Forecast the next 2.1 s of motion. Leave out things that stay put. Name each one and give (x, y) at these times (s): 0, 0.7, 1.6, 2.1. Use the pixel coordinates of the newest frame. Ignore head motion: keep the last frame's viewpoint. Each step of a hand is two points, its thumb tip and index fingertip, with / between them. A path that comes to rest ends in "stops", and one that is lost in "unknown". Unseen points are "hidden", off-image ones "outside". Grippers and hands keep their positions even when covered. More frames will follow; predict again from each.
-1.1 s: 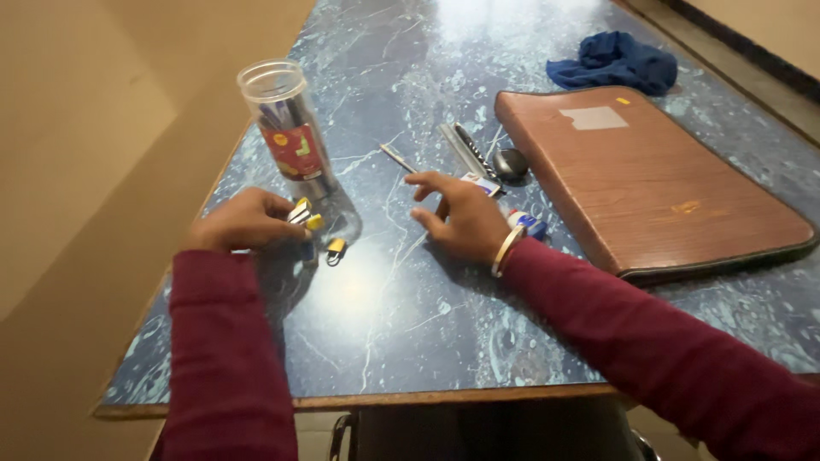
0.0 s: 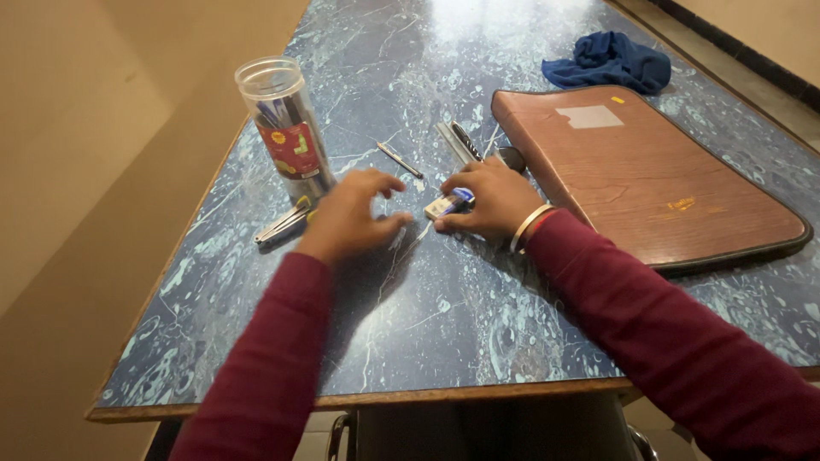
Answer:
white eraser in a printed sleeve: (442, 206) (429, 225) (414, 225) (410, 223)
blue and white eraser: (463, 196) (455, 209) (435, 217) (433, 219)
left hand: (407, 219)/(401, 189) (423, 243)/(443, 210) (425, 243)/(421, 196) (427, 245)/(420, 191)
right hand: (440, 231)/(447, 194) (456, 226)/(433, 199) (441, 239)/(418, 192) (444, 236)/(415, 174)

